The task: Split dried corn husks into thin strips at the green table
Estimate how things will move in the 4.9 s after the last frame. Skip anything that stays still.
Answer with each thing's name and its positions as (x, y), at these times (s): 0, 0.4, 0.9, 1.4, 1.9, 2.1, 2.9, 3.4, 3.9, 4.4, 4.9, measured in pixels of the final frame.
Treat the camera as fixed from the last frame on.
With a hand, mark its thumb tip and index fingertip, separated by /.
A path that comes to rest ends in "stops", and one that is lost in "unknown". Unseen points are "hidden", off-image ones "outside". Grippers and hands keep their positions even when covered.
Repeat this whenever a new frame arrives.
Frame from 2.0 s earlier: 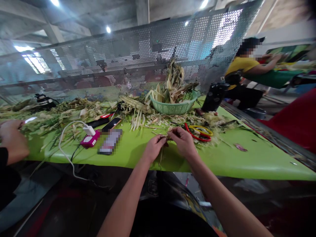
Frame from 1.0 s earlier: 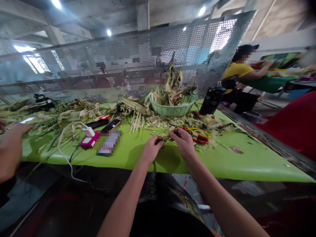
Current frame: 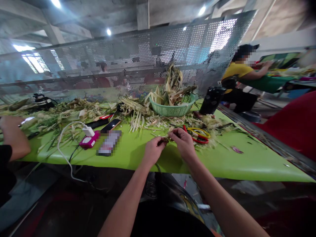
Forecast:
left hand: (166, 142)/(168, 141) (166, 141)/(167, 142) (164, 139)/(163, 135) (162, 138)/(161, 137) (164, 139)/(162, 138) (163, 138)/(163, 140) (162, 138)/(162, 139) (163, 138)/(163, 139) (166, 135)/(165, 135) (167, 133)/(168, 134) (169, 136)/(170, 137)
right hand: (169, 133)/(170, 134) (167, 134)/(168, 136) (166, 134)/(168, 136) (166, 135)/(166, 136) (167, 135)/(166, 136) (166, 135)/(166, 136) (165, 136)/(165, 138) (164, 136)/(164, 136) (167, 131)/(170, 134) (170, 129)/(172, 131) (177, 106)/(177, 107)

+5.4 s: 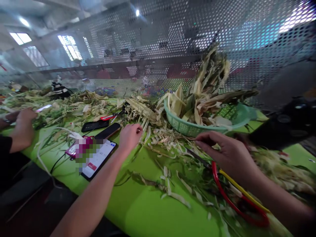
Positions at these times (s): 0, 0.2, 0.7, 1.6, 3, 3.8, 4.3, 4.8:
pale corn husk strip: (145, 128) (144, 126) (145, 125) (169, 130) (176, 143) stops
left hand: (142, 132)/(143, 132) (142, 132)/(140, 133) (142, 132)/(141, 130) (164, 133)/(161, 134) (183, 148)/(180, 153) (182, 153)/(177, 155) (182, 157)/(178, 154) (179, 156)/(173, 153)
right hand: (197, 142)/(197, 142) (196, 143)/(196, 142) (192, 147)/(191, 148) (190, 146)/(186, 143) (189, 158)/(181, 156) (180, 158)/(182, 160) (181, 158)/(184, 156) (182, 159)/(180, 158)

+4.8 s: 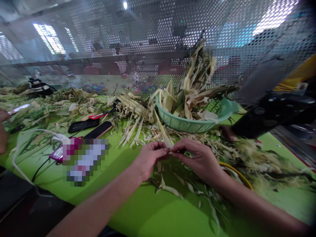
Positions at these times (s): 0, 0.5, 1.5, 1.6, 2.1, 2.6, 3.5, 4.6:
pale corn husk strip: (167, 140) (169, 146) (169, 140) (170, 140) (167, 138) (170, 138) (168, 140) (167, 140)

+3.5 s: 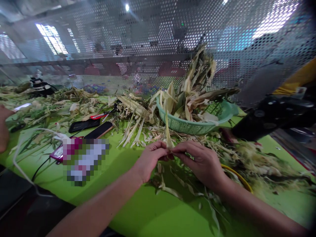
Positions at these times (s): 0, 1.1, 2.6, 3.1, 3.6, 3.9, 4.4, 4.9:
pale corn husk strip: (169, 141) (168, 142) (169, 141) (170, 141) (178, 144) (179, 142) (172, 138) (166, 135)
scissors with red and yellow handles: (230, 172) (230, 172) (230, 172) (230, 172) (230, 172) (230, 172) (230, 172) (214, 174)
left hand: (171, 152)/(168, 151) (171, 151)/(168, 150) (171, 149)/(170, 152) (172, 150)/(169, 150) (174, 150)/(174, 152) (176, 149)/(170, 147) (168, 142)/(165, 143) (161, 139)/(160, 139)
right hand: (177, 153)/(173, 152) (176, 151)/(174, 152) (176, 150)/(175, 149) (175, 149)/(175, 151) (176, 149)/(177, 151) (177, 147)/(179, 150) (183, 147)/(182, 146) (234, 186)/(221, 169)

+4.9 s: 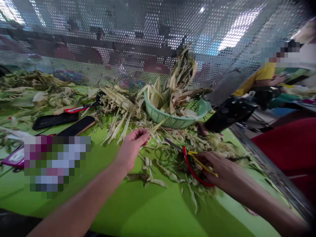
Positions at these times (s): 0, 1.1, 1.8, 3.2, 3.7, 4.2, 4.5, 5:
pale corn husk strip: (155, 129) (145, 122) (151, 125) (154, 128) (154, 129) (148, 133) (149, 133) (156, 138)
scissors with red and yellow handles: (193, 161) (193, 142) (178, 155) (178, 155) (179, 155) (182, 149) (179, 146) (179, 146)
left hand: (150, 134)/(148, 133) (143, 126)/(141, 129) (148, 130)/(146, 132) (149, 132)/(148, 135) (150, 133)/(148, 134) (150, 132)/(148, 135) (151, 132)/(149, 135) (156, 137)/(155, 138)
right hand: (207, 169)/(197, 157) (190, 158)/(182, 132) (170, 159)/(164, 147) (169, 160)/(164, 148) (169, 159)/(164, 149) (177, 148)/(175, 139) (182, 144)/(178, 138) (157, 139)/(158, 137)

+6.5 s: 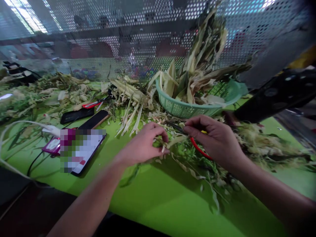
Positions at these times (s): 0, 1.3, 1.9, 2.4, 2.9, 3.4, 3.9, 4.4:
left hand: (170, 150)/(168, 143) (175, 147)/(170, 136) (175, 143)/(173, 137) (177, 142)/(174, 141) (174, 137)/(170, 136) (173, 135)/(168, 133) (176, 138)/(172, 138) (176, 138)/(173, 138)
right hand: (184, 127)/(185, 128) (175, 137)/(177, 141) (178, 137)/(178, 140) (178, 140)/(177, 142) (177, 137)/(185, 139) (177, 135)/(176, 137) (177, 135)/(177, 137) (179, 135)/(180, 138)

